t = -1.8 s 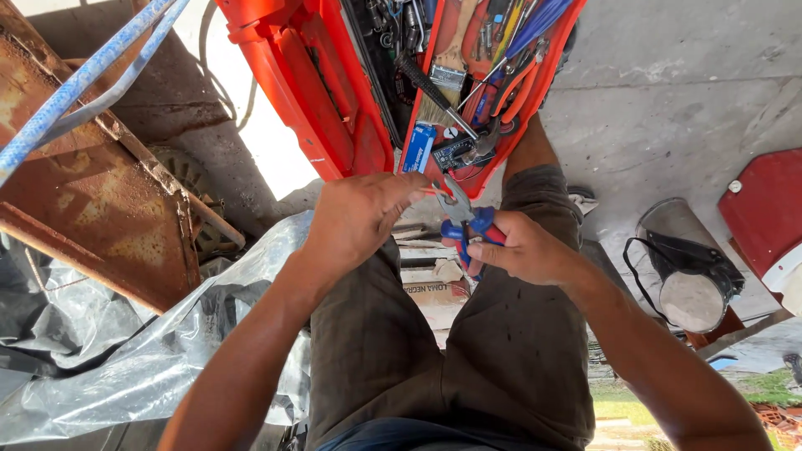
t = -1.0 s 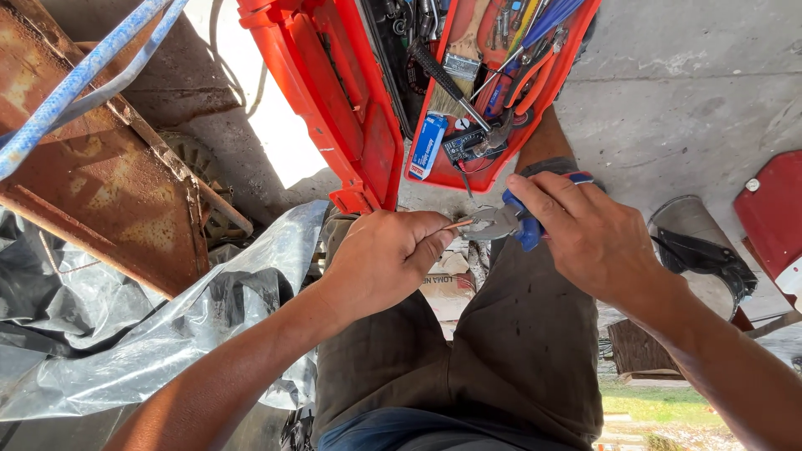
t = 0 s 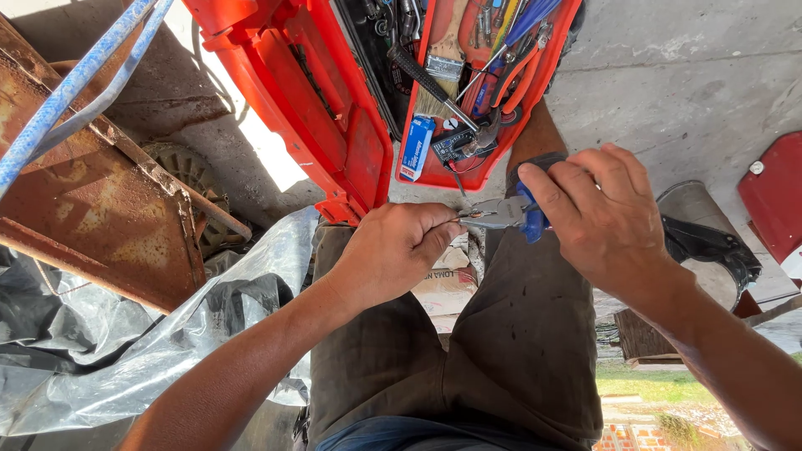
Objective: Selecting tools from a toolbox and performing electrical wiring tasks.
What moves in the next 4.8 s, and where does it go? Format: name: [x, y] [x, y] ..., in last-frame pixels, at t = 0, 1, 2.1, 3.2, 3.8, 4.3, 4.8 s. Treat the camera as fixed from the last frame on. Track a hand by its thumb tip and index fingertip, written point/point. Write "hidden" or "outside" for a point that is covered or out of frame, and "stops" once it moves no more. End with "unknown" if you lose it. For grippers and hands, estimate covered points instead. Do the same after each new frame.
blue and red combination pliers: [529, 212] [526, 59] [530, 159] [500, 169] [504, 176] [532, 199] [526, 220]
orange-handled side cutters: [518, 75] [537, 45] [427, 163] [429, 171] [432, 172] [433, 227] [310, 444]
short piece of copper wire: [466, 217] hidden [457, 128] [436, 130] [440, 145] [463, 195] [320, 390]
left hand: [455, 228]/[433, 246] [446, 117]/[450, 117] [424, 194]/[440, 178] [427, 209]/[422, 148] [429, 202]/[431, 163] [429, 265]/[439, 228] outside/[337, 429]
right hand: [555, 175]/[527, 170] [501, 75]/[526, 63] [534, 178]/[545, 159] [515, 188]/[524, 178] [523, 193]/[531, 186] [562, 200]/[562, 188] [614, 316]/[620, 286]

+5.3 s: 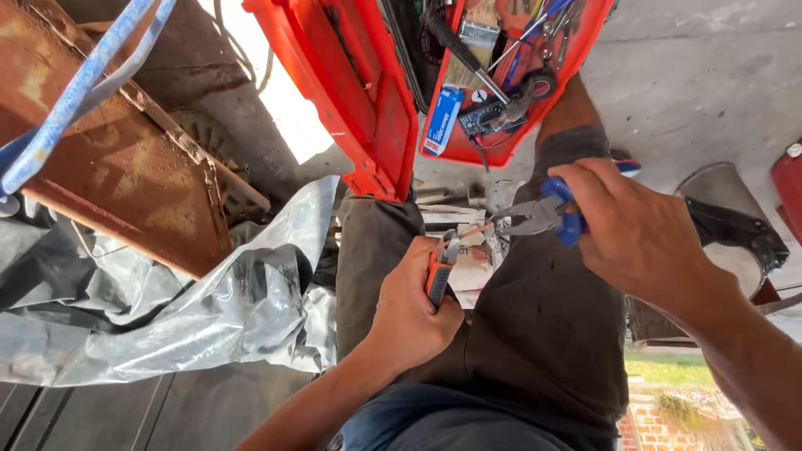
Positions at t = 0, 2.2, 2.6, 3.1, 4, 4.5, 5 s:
blue and red combination pliers: [561, 213] outside [654, 223] [573, 78] [577, 27] [595, 13] [595, 13]
orange-handled side cutters: [440, 273] [433, 403] [437, 290] [448, 203] [447, 175] [488, 168] [529, 61]
short piece of copper wire: [471, 232] [472, 353] [471, 238] [465, 148] [434, 150] [496, 129] [654, 43]
left hand: [439, 304]/[457, 274] [443, 434]/[446, 408] [446, 318]/[458, 289] [469, 238]/[471, 199] [464, 208]/[465, 179] [494, 205]/[507, 164] [535, 83]/[541, 63]
right hand: [599, 229]/[559, 174] outside [675, 246]/[665, 220] [576, 113]/[590, 111] [548, 42]/[588, 24] [517, 124]/[507, 112] [661, 32]/[655, 40]

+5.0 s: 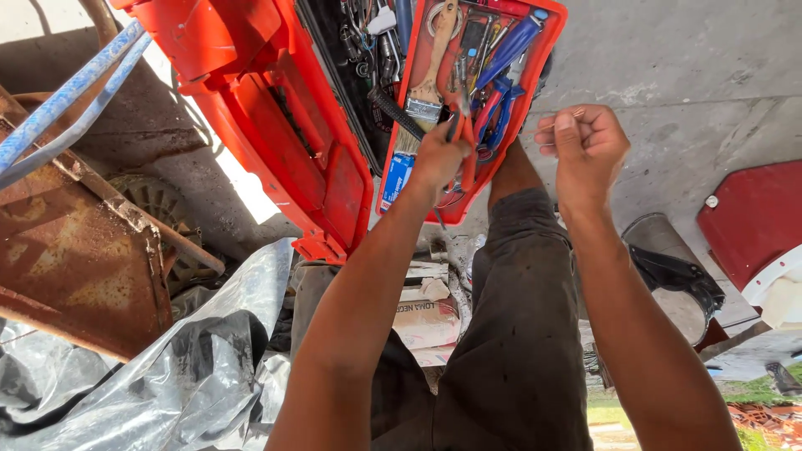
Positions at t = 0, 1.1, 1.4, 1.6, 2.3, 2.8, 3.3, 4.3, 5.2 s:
orange-handled side cutters: [461, 132] [462, 71] stops
short piece of copper wire: [564, 119] [488, 161] [492, 156] [491, 165] [496, 183] [506, 183] [507, 189] [500, 180] [493, 174]
left hand: [469, 150]/[473, 132] [490, 174]/[491, 160] [494, 166]/[494, 156] [491, 169]/[494, 158] [504, 188]/[503, 171] [513, 189]/[515, 178] [511, 188]/[510, 178] [501, 182]/[501, 177] [493, 178]/[494, 179]
right hand: [568, 111]/[564, 117] [499, 144]/[492, 150] [502, 147]/[500, 146] [493, 156]/[495, 145] [501, 164]/[508, 158] [517, 164]/[514, 170] [522, 163]/[518, 172] [507, 173]/[512, 172] [507, 170]/[505, 168]

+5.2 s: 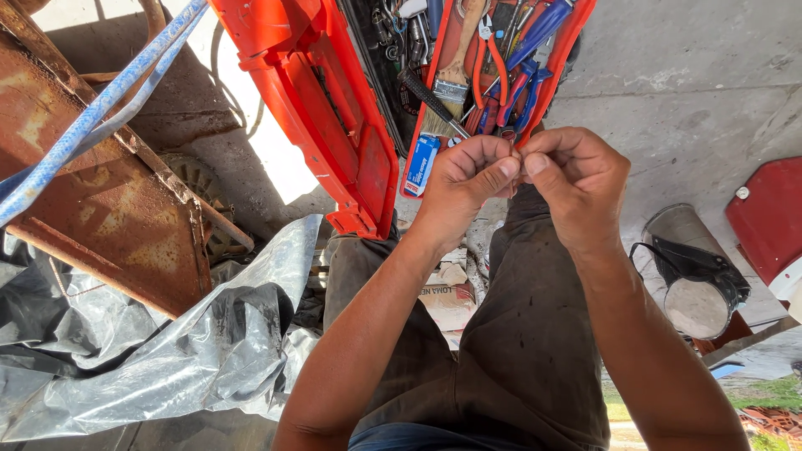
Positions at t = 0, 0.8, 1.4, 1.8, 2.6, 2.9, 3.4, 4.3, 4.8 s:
short piece of copper wire: [518, 155] [523, 152] [511, 157] [511, 170] [456, 191] [452, 201] hidden hidden hidden
red toolbox tray with tools: [495, 78] [495, 78] [495, 78] [495, 78] [495, 78] [495, 78] [495, 78] [488, 64] [434, 29]
left hand: [518, 159]/[518, 160] [520, 166]/[520, 161] [512, 165]/[510, 161] [509, 185]/[509, 186] [433, 194]/[445, 179] [456, 211]/[458, 197] [332, 157]/[333, 156] [430, 96]/[431, 92] [391, 54]/[393, 50]
right hand: [530, 151]/[529, 150] [534, 146]/[542, 146] [519, 154]/[530, 148] [616, 103]/[657, 124] [485, 188]/[503, 170] [457, 197]/[471, 189] [569, 99]/[579, 97] [549, 96]/[541, 92] [503, 7]/outside

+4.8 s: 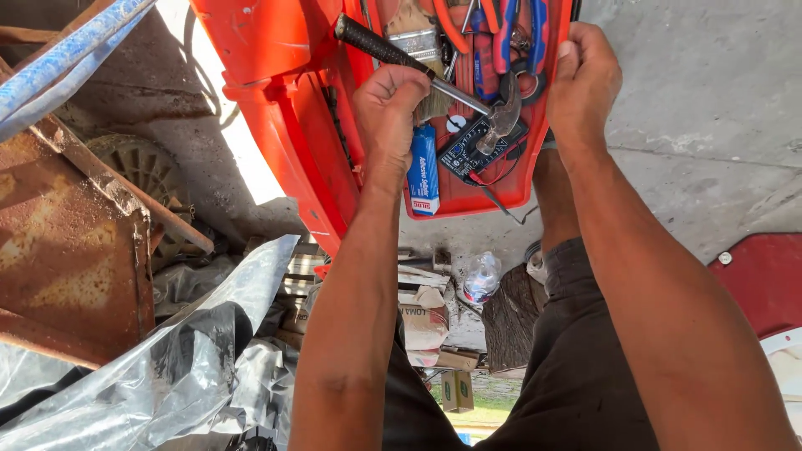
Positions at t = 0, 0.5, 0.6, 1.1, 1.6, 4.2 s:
claw hammer with black grip: [434, 79] [434, 79] [434, 79] [413, 70] [699, 185] hidden
red toolbox lid: [294, 106] [319, 98] [313, 85] [297, 109] [439, 103] hidden
left hand: [424, 84]/[428, 80] [392, 250]/[400, 256] [376, 248]/[383, 252] [352, 230]/[359, 238] [495, 249]/[496, 257] unknown
right hand: [572, 53]/[564, 31] [480, 185]/[481, 165] [461, 174]/[464, 154] [452, 85]/[457, 69] [670, 185]/[661, 192] unknown

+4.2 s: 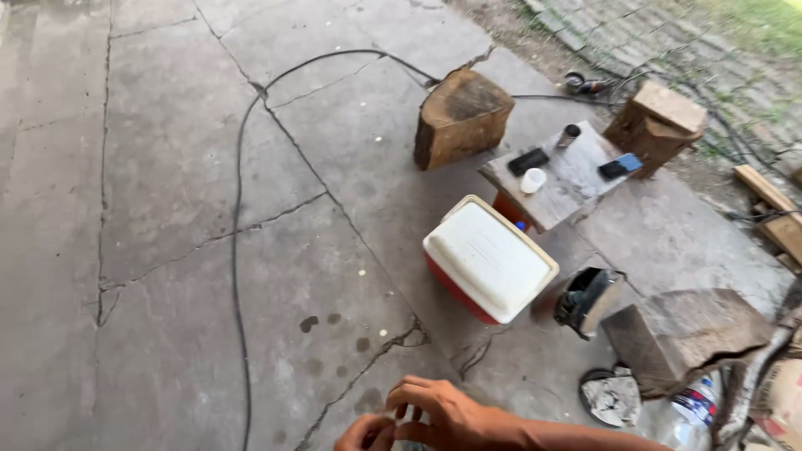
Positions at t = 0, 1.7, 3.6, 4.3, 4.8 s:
right hand: [395, 427]/[391, 419] outside outside outside outside

